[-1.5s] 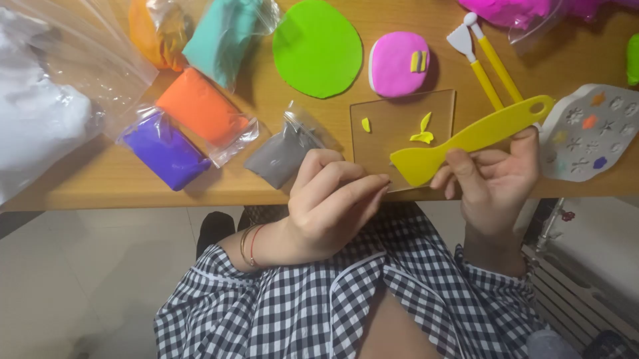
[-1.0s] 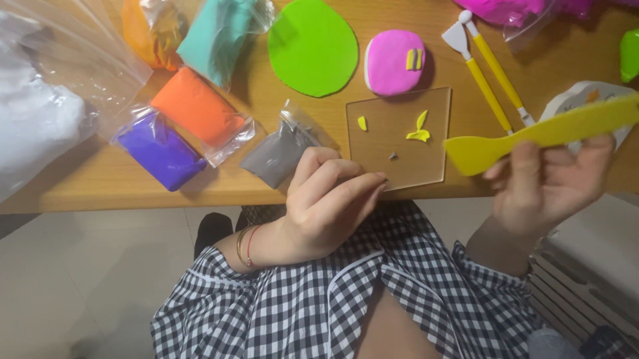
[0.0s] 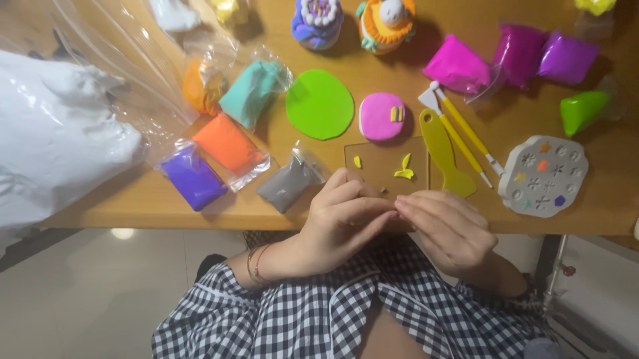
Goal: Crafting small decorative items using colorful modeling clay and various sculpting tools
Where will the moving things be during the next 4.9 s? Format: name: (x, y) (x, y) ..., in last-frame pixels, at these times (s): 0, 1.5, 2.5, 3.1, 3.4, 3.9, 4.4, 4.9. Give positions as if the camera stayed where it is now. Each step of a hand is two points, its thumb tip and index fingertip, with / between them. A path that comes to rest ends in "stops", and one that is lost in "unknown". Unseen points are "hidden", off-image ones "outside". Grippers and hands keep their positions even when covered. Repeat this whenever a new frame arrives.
left hand: (386, 217)/(392, 204) (372, 220)/(372, 203) (360, 216)/(361, 197) stops
right hand: (413, 210)/(405, 195) (453, 119)/(456, 108) (402, 103)/(402, 89) (400, 103)/(401, 89) (401, 104)/(399, 91) (405, 103)/(399, 91) (404, 105)/(397, 90) (409, 108)/(397, 95)

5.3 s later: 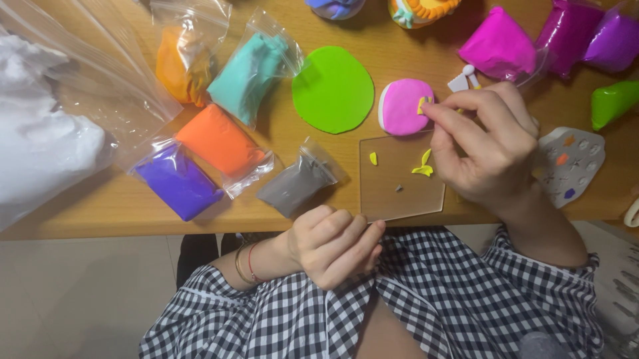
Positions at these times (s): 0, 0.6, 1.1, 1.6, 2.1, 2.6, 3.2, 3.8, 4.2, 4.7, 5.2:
left hand: (376, 236)/(378, 219) (378, 235)/(380, 220) (378, 167)/(385, 135) (378, 157)/(380, 134) (377, 152)/(379, 133) (378, 152)/(376, 137) (382, 152)/(374, 138) (394, 150)/(418, 126) (370, 184)/(381, 150) (365, 242)/(380, 215) (355, 244)/(368, 221)
right hand: (445, 120)/(430, 104) (438, 112)/(439, 101) (457, 124)/(434, 109) (455, 120)/(432, 104) (457, 121)/(436, 107) (459, 122)/(436, 107) (470, 120)/(451, 106) (457, 123)/(434, 101) (453, 134)/(431, 113) (435, 124)/(437, 110) (429, 119)/(436, 100)

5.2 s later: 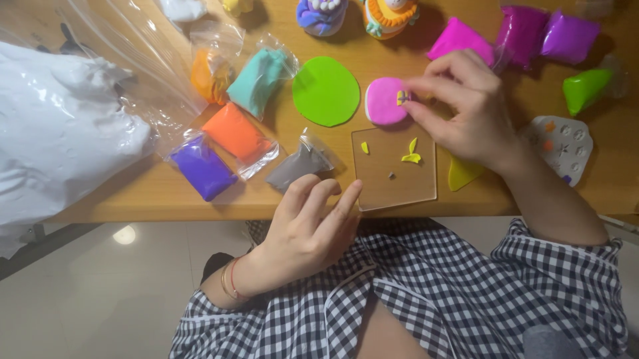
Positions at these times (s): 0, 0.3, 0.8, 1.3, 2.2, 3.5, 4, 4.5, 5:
bag of gray clay: (300, 167) (300, 167) (300, 167) (300, 167) (300, 167) (337, 181) (327, 154) (311, 159) (311, 159)
small yellow clay piece: (364, 148) (364, 148) hidden hidden hidden (426, 170) (425, 170) (418, 180) (410, 191)
left hand: (350, 213)/(356, 182) (358, 209)/(370, 188) (361, 169)/(361, 131) (363, 176)/(369, 141) (394, 239)/(395, 230) (345, 180)/(327, 146) (333, 168)/(318, 131) (396, 201)/(387, 186) (390, 196)/(388, 181)
right hand: (408, 103)/(409, 85) (413, 187)/(410, 170) (400, 180)/(394, 165) (406, 191)/(411, 184) (400, 237)/(400, 224) (433, 167)/(425, 159) (426, 168)/(429, 169) (401, 198)/(394, 197) (408, 203)/(393, 199)

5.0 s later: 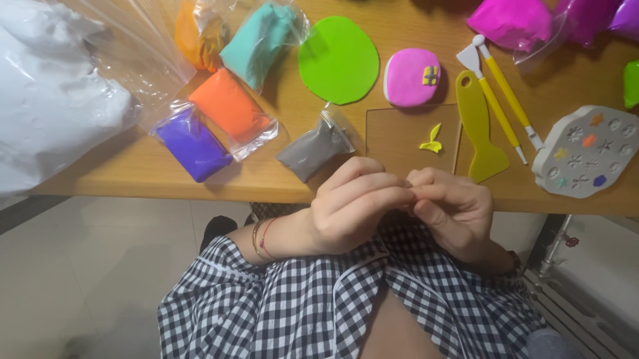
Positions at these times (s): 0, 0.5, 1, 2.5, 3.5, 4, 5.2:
small yellow clay piece: (427, 192) (417, 206) (415, 211) (414, 207) (416, 206) (417, 212) hidden
left hand: (404, 199)/(404, 185) (405, 214)/(404, 204) (406, 215)/(409, 208) (408, 205)/(411, 201) (409, 213)/(408, 204) (407, 215)/(406, 211) (404, 229)/(403, 219)
right hand: (423, 206)/(405, 198) (416, 206)/(418, 191) (419, 206)/(424, 201) (414, 207)/(422, 192) (412, 205)/(423, 196) (414, 207)/(420, 200) (401, 226)/(410, 211)

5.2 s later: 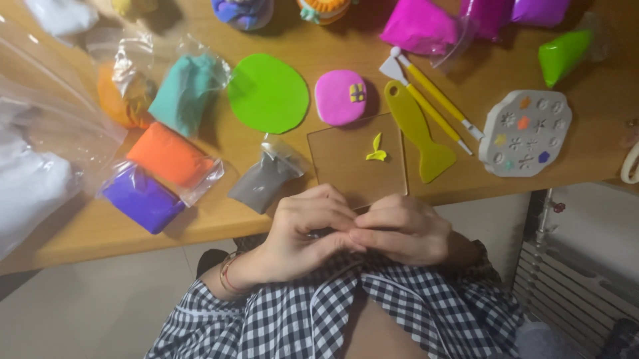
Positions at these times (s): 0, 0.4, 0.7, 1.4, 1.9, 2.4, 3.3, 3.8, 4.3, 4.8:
left hand: (357, 243)/(354, 234) (366, 236)/(367, 216) (352, 234)/(353, 225) (366, 242)/(368, 228) (358, 238)/(358, 221) (356, 236)/(358, 218) (336, 210)/(324, 210) (165, 82)/(177, 69) (103, 134)/(78, 74) (359, 249)/(365, 223)
right hand: (356, 240)/(358, 225) (364, 220)/(369, 212) (358, 234)/(357, 222) (412, 175)/(430, 161) (410, 177)/(401, 163) (400, 184)/(412, 179) (393, 164)/(404, 158) (385, 168)/(394, 162) (391, 165)/(395, 154) (383, 172)/(380, 157)

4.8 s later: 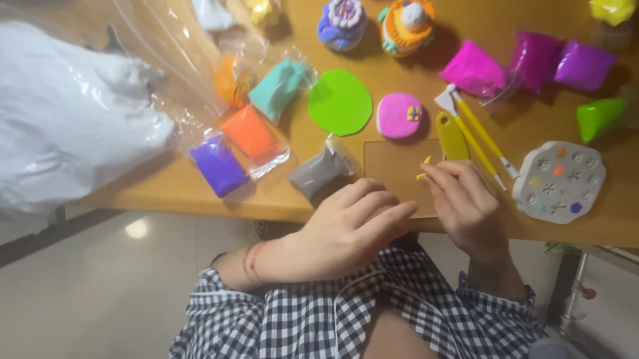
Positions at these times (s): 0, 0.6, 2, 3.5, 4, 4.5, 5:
cluster of yellow clay scraps: (423, 171) (414, 195) hidden (413, 193) (415, 198) (418, 204) hidden
left hand: (401, 234)/(414, 206) (403, 198)/(413, 194) (406, 195)/(404, 185) (413, 201)/(416, 193) (411, 207)/(416, 202) (411, 209)/(419, 205) (411, 216)/(417, 206)
right hand: (428, 180)/(429, 164) (418, 196)/(424, 186) (419, 195)/(421, 184) (432, 200)/(428, 186) (423, 203)/(422, 190) (421, 204)/(423, 191) (423, 217)/(428, 208)

